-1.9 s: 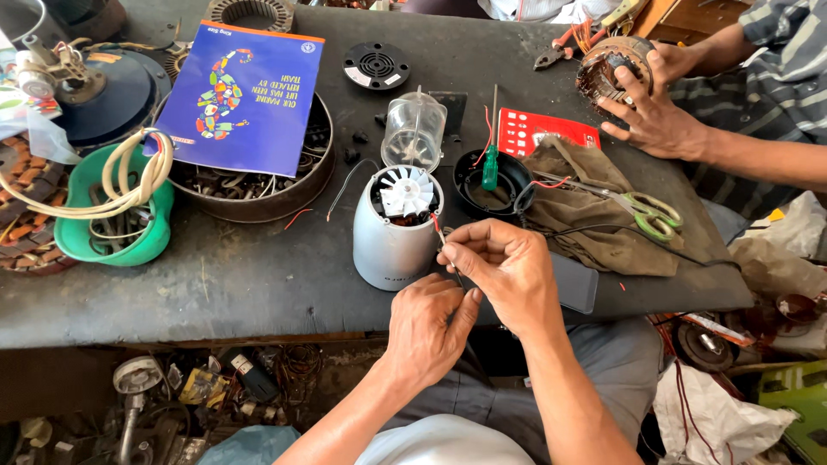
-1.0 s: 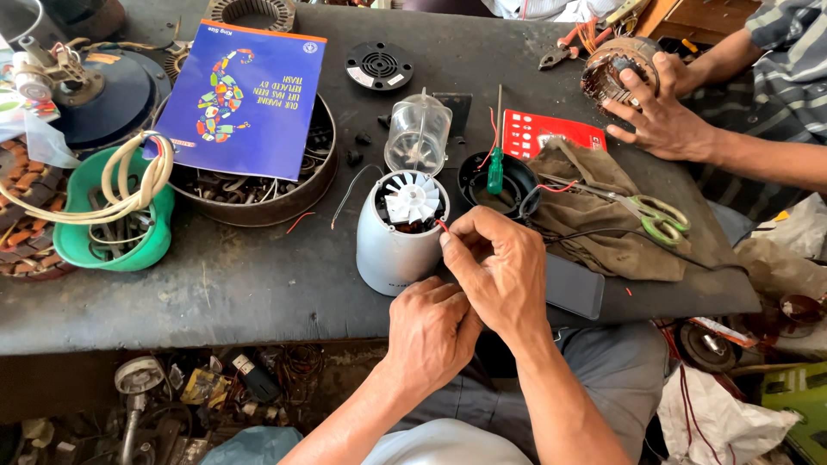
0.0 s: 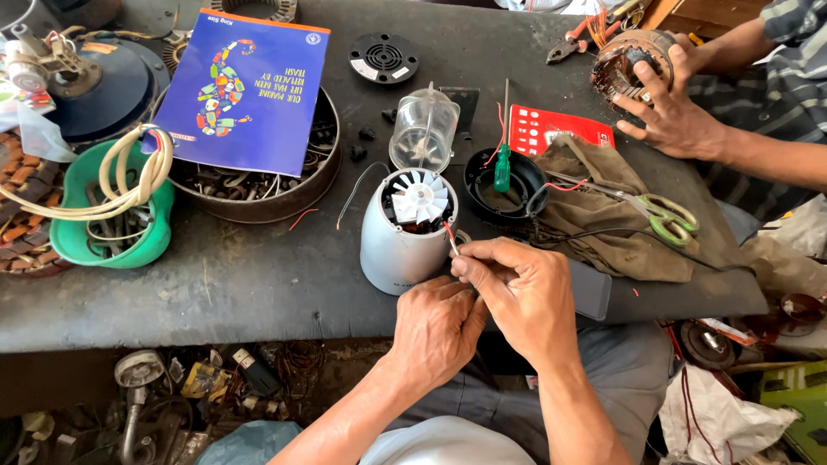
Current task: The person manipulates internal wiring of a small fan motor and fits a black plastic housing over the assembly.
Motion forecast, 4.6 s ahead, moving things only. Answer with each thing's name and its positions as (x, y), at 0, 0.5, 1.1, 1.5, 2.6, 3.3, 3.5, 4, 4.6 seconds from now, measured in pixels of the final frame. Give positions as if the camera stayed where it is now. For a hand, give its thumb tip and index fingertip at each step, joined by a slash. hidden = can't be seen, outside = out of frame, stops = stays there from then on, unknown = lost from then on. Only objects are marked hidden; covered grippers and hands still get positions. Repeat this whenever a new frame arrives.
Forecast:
black wire with white sleeve: (455, 249) (456, 247) (466, 232) (470, 231) (480, 233) stops
left hand: (485, 298)/(462, 319) (487, 304)/(463, 322) (449, 252)/(456, 229) (438, 236)/(423, 200) (430, 240)/(415, 208) (430, 238)/(419, 207) (430, 238)/(418, 208) (431, 238)/(420, 211) (433, 244)/(421, 212)
right hand: (460, 261)/(462, 252) (460, 250)/(461, 244) (469, 233)/(466, 237) (471, 231)/(468, 235) (470, 239)/(472, 224) (471, 232)/(472, 223) (471, 231)/(473, 224) (469, 232)/(474, 220) (483, 242)/(479, 223)

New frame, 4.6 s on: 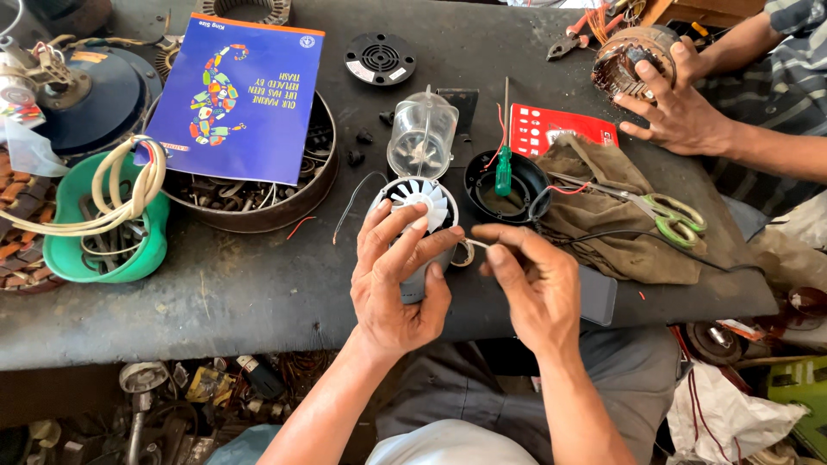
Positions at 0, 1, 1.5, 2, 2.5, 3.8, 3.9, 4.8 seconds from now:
black wire with white sleeve: (478, 243) (457, 264) (461, 261) (454, 266) (452, 263) (480, 243) (481, 242) (487, 246)
left hand: (432, 257)/(418, 226) (485, 329)/(473, 340) (481, 330)/(460, 341) (486, 320)/(477, 339) (481, 319)/(450, 339) (461, 236)/(466, 194) (460, 237)/(463, 189) (452, 238)/(440, 185)
right hand: (484, 251)/(480, 230) (464, 277)/(450, 274) (463, 275)/(452, 270) (459, 286)/(448, 279) (455, 281)/(450, 270) (471, 244)/(477, 236) (473, 244)/(478, 238) (472, 243)/(480, 229)

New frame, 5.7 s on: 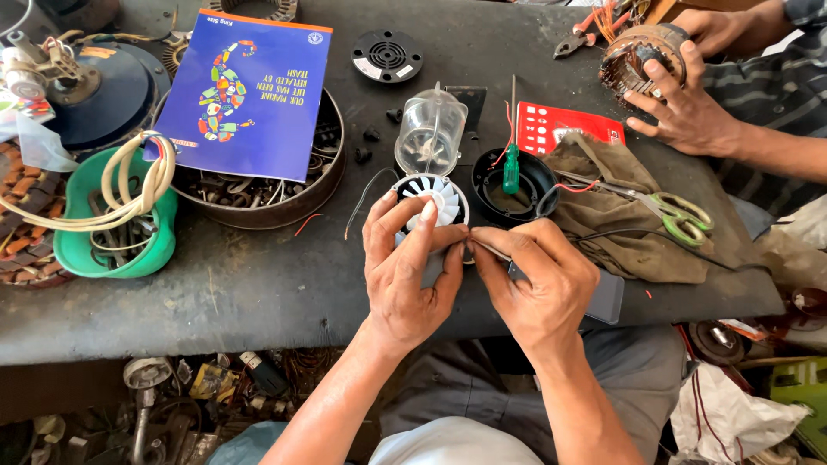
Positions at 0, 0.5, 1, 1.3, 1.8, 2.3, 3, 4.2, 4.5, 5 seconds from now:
black wire with white sleeve: (486, 244) (468, 256) (466, 257) (465, 252) (467, 254) (457, 260) (431, 284) (451, 232) (453, 235) (449, 239)
left hand: (456, 237)/(430, 203) (459, 302)/(440, 276) (495, 313)/(472, 337) (498, 317)/(472, 342) (494, 329)/(472, 347) (471, 301)/(470, 307) (460, 305)/(457, 290) (432, 247)/(431, 211) (441, 251)/(427, 209) (444, 252)/(422, 203)
right hand: (476, 241)/(485, 225) (481, 279)/(481, 264) (474, 279)/(477, 267) (475, 269)/(477, 259) (493, 308)/(484, 293) (452, 391)/(453, 363) (486, 316)/(480, 297) (470, 206)/(469, 198) (470, 210)/(471, 205) (470, 216)/(470, 206)

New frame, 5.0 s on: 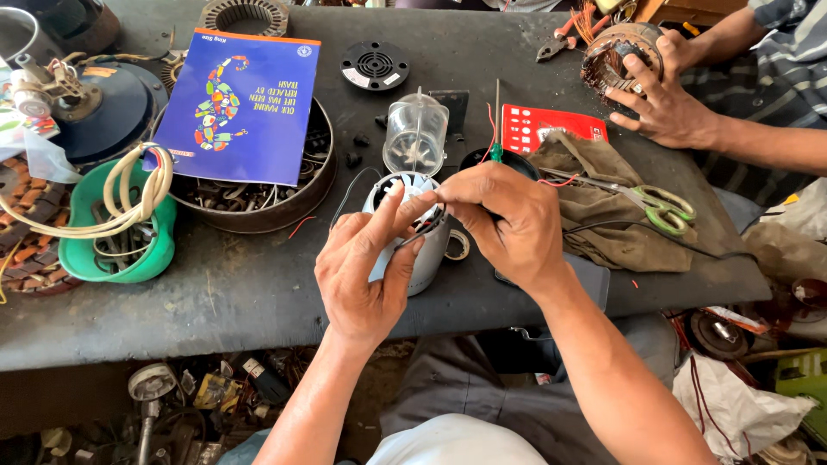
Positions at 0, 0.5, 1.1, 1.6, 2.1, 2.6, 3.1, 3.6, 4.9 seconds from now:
silver motor body with white fan: (404, 231) (409, 233) (416, 234) (420, 232) (427, 235) (428, 236) (426, 236) (428, 234) (422, 227)
black wire with white sleeve: (426, 221) (419, 226) (437, 213) (425, 209) (438, 230) (459, 235) (450, 227) (461, 245) (500, 265)
left hand: (422, 232)/(397, 185) (417, 237)/(392, 182) (423, 248)/(405, 202) (433, 256)/(407, 207) (452, 257)/(408, 223) (445, 230)/(428, 190) (437, 229)/(437, 179) (430, 245)/(428, 211) (454, 235)/(370, 173)
right hand: (446, 200)/(445, 190) (439, 207)/(432, 195) (445, 188)/(433, 177) (442, 184)/(427, 174) (459, 207)/(445, 193) (483, 234)/(467, 196) (458, 262)/(463, 255) (488, 304)/(499, 301) (579, 350)/(585, 339)

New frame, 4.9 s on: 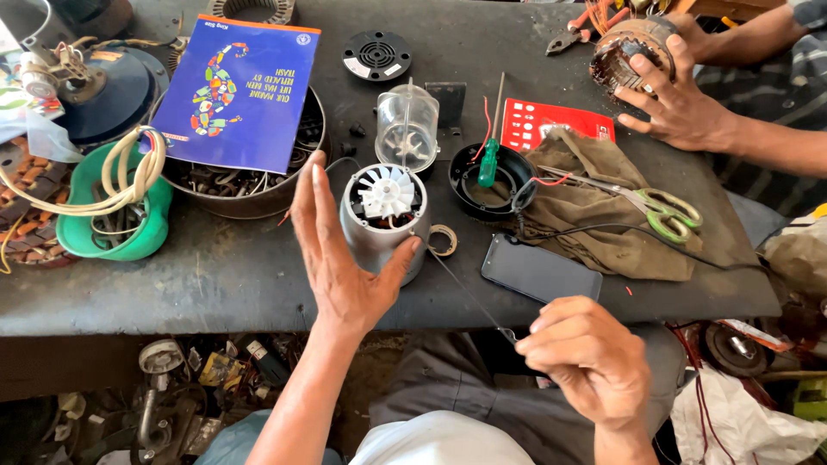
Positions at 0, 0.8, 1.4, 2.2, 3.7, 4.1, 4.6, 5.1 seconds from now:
silver motor body with white fan: (385, 225) (386, 225) (394, 233) (400, 232) (394, 232) (386, 234) (371, 239) (371, 239)
black wire with white sleeve: (446, 269) (425, 242) (384, 222) (397, 234) (427, 265) (425, 260) (425, 261) (415, 257)
left hand: (415, 234)/(315, 169) (417, 242)/(312, 180) (423, 252)/(317, 201) (423, 253)/(313, 204) (424, 252)/(307, 180) (418, 245)/(299, 196) (348, 226)/(259, 165) (329, 158)/(354, 116)
right hand: (532, 360)/(539, 349) (576, 289)/(580, 286) (529, 259)/(538, 225) (422, 248)/(438, 224) (465, 293)/(458, 272) (504, 305)/(500, 283) (569, 348)/(568, 326) (569, 364)/(563, 345)

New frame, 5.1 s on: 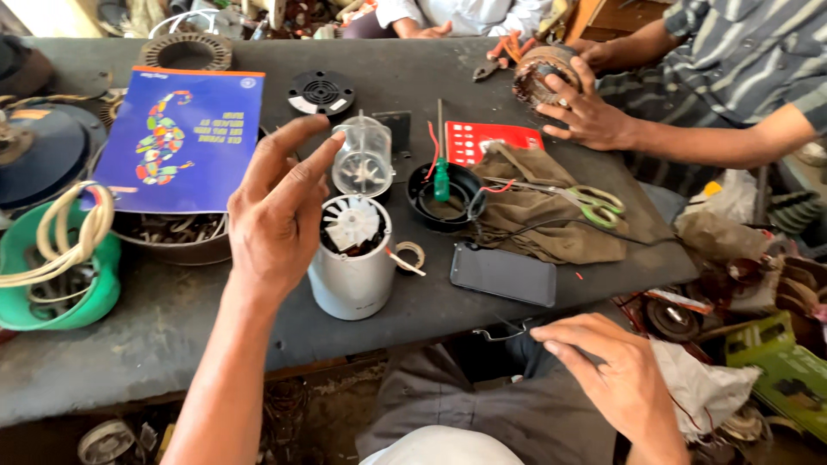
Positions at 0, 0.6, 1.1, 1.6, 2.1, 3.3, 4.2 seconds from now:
silver motor body with white fan: (351, 258) (351, 258) (351, 258) (351, 258) (351, 258) (362, 254) (382, 260)
black plastic housing with red wires: (445, 196) (445, 196) (441, 190) (456, 184) (490, 162) (515, 159) (523, 163)
green-handled screwdriver: (441, 163) (441, 163) (441, 163) (454, 157) (462, 169) (423, 165) (423, 165)
left hand: (314, 182)/(338, 140) (334, 155)/(345, 67) (310, 202)/(373, 123) (306, 193)/(390, 136) (299, 198)/(388, 136) (292, 246)/(400, 161) (355, 270)/(402, 137)
right hand: (554, 347)/(546, 330) (537, 273)/(532, 258) (448, 235)/(465, 202) (484, 220)/(491, 202) (544, 194)/(520, 180) (553, 216)/(570, 186) (544, 237)/(573, 191)

